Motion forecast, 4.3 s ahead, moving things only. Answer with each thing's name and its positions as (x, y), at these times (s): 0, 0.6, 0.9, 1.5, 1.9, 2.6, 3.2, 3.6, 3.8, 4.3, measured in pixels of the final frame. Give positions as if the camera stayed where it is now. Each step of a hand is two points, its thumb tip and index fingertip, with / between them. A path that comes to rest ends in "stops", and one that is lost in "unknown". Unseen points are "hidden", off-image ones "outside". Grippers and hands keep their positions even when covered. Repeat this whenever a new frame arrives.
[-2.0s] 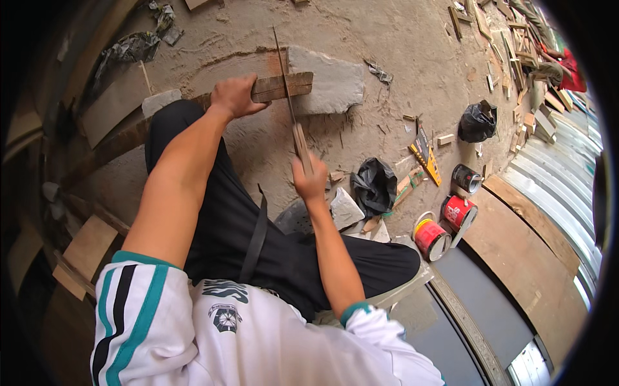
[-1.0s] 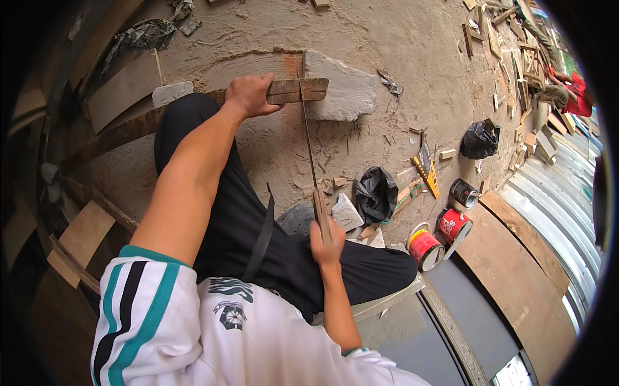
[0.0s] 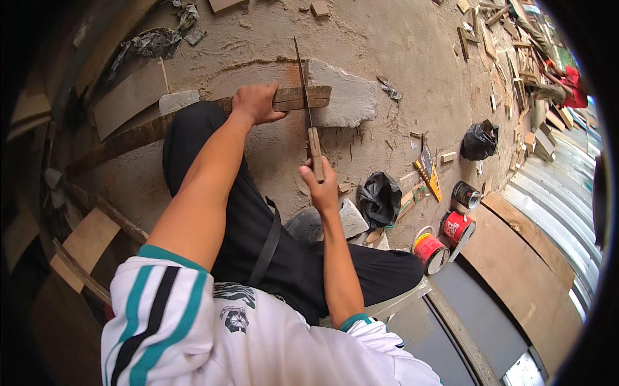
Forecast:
hand saw with wooden handle: (309, 118) (311, 137) (314, 163) (310, 122) (311, 126) (312, 106) (312, 167) (313, 163) (308, 121) (312, 170)
right hand: (308, 166)/(306, 173) (320, 179)/(313, 203) (324, 204)/(316, 228) (316, 163)/(315, 189) (319, 162)/(313, 188) (315, 154)/(311, 178) (322, 217)/(319, 240) (322, 209)/(319, 231) (314, 165)/(312, 191) (318, 208)/(316, 230)

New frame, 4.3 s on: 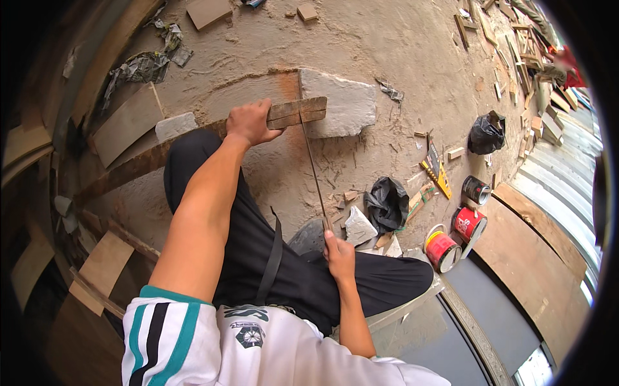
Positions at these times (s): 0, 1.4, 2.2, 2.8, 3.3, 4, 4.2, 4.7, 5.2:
hand saw with wooden handle: (317, 183) (309, 130) (310, 131) (313, 169) (309, 117) (310, 147) (310, 160) (315, 169) (312, 125)
right hand: (324, 222)/(324, 243) (320, 168)/(316, 196) (318, 171)/(318, 196) (325, 213)/(325, 239) (316, 161)/(315, 187) (319, 189)/(319, 212) (319, 202)/(317, 226) (325, 207)/(322, 229) (323, 165)/(322, 189)

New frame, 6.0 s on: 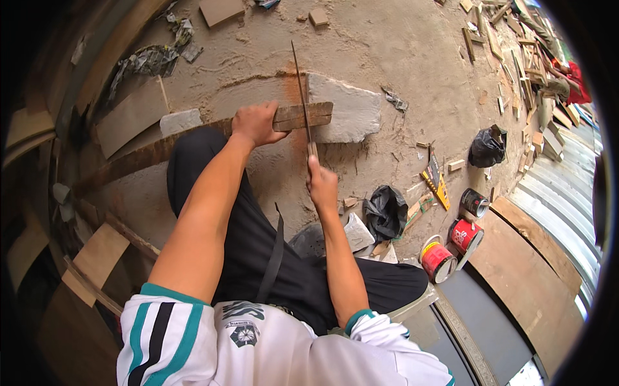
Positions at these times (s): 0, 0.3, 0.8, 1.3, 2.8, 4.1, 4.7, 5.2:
hand saw with wooden handle: (307, 121) (310, 163) (307, 122) (308, 145) (309, 128) (308, 186) (308, 138) (308, 166)
long dark weathered wooden plank: (167, 148) (165, 153) (169, 146) (166, 149) (167, 148) (158, 155) (161, 152) (156, 158)
right hand: (313, 160)/(311, 183) (322, 209)/(320, 233) (316, 168)/(313, 194) (315, 187)/(313, 212) (314, 172)/(312, 197) (315, 218)/(313, 239) (316, 171)/(312, 195) (315, 201)/(312, 225)

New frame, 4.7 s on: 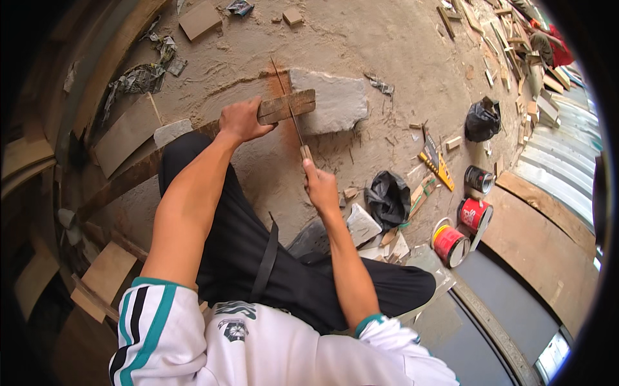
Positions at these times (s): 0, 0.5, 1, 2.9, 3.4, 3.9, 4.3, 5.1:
hand saw with wooden handle: (297, 130) (300, 156) (300, 136) (296, 107) (273, 141) (263, 135) (267, 144) (271, 151)
long dark weathered wooden plank: (156, 161) (153, 167) (150, 169) (146, 171) (123, 182) (127, 178) (129, 176) (176, 139)
left hand: (274, 124)/(258, 104) (265, 126)/(247, 110) (262, 125)/(248, 107) (247, 110)/(232, 106) (250, 107)/(235, 102) (250, 106)/(239, 106) (248, 106)/(240, 107) (244, 103)/(236, 105)
right hand: (309, 161)/(309, 187) (311, 190)/(312, 216) (308, 164)/(311, 187) (302, 144)/(302, 158) (283, 168)/(280, 184) (275, 178)/(276, 195) (279, 190)/(280, 209) (284, 193)/(289, 214)

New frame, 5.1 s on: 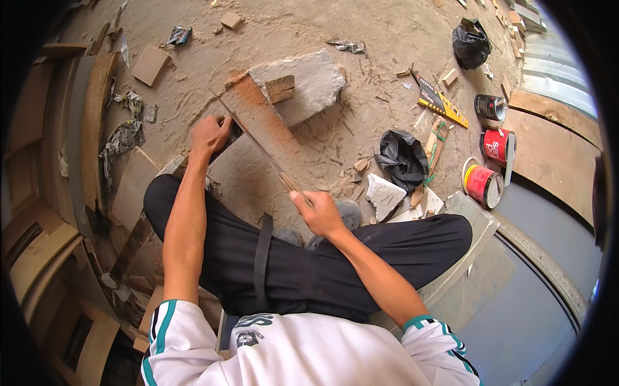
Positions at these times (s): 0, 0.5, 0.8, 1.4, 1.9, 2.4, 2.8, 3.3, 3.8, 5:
hand saw with wooden handle: (264, 154) (252, 131) (251, 128) (261, 136) (297, 138) (297, 128) (283, 138) (161, 236) (177, 97) (147, 143)
long dark weathered wooden plank: (176, 176) (180, 171) (180, 170) (180, 171) (173, 170) (141, 229) (141, 229) (141, 229) (141, 229) (147, 235)
left hand: (227, 116)/(222, 121) (228, 116)/(223, 121) (229, 116)/(223, 120) (223, 116)/(220, 125) (218, 102)/(213, 110) (230, 104)/(220, 104) (221, 100)/(217, 100) (248, 107)/(244, 118) (254, 121)/(246, 120) (187, 190)/(161, 197)
right hand: (290, 190)/(304, 209) (277, 177)/(288, 195) (276, 172)/(287, 191) (283, 178)/(293, 197) (318, 184)/(327, 201) (308, 172)/(315, 190) (306, 159)/(317, 175) (302, 140)/(331, 137) (262, 88)/(280, 80) (221, 119)/(233, 93)

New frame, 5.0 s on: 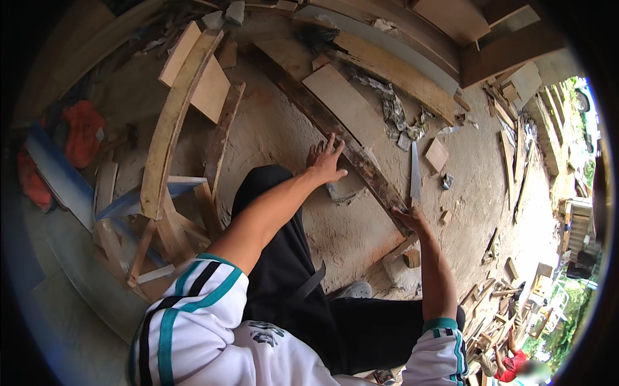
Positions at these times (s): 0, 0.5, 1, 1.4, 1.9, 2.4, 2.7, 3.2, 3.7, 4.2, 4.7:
long dark weathered wooden plank: (334, 130) (329, 129) (326, 130) (322, 120) (312, 105) stops
left hand: (344, 172)/(339, 139) (347, 164)/(340, 144) (302, 141)/(295, 151) (271, 205)/(265, 212) (247, 259)/(245, 263) (249, 301)/(248, 302) (243, 302)/(242, 302) (262, 237)/(263, 240) (314, 351)/(318, 344) (120, 377)/outside (165, 57)/(160, 74)
right hand: (390, 210)/(402, 217) (362, 170)/(371, 151) (313, 143)/(324, 108) (311, 124)/(317, 100) (254, 173)/(252, 164) (231, 273)/(228, 265) (231, 281)/(230, 275) (255, 215)/(259, 210) (353, 291)/(351, 297) (464, 226)/(435, 250) (321, 69)/(331, 79)

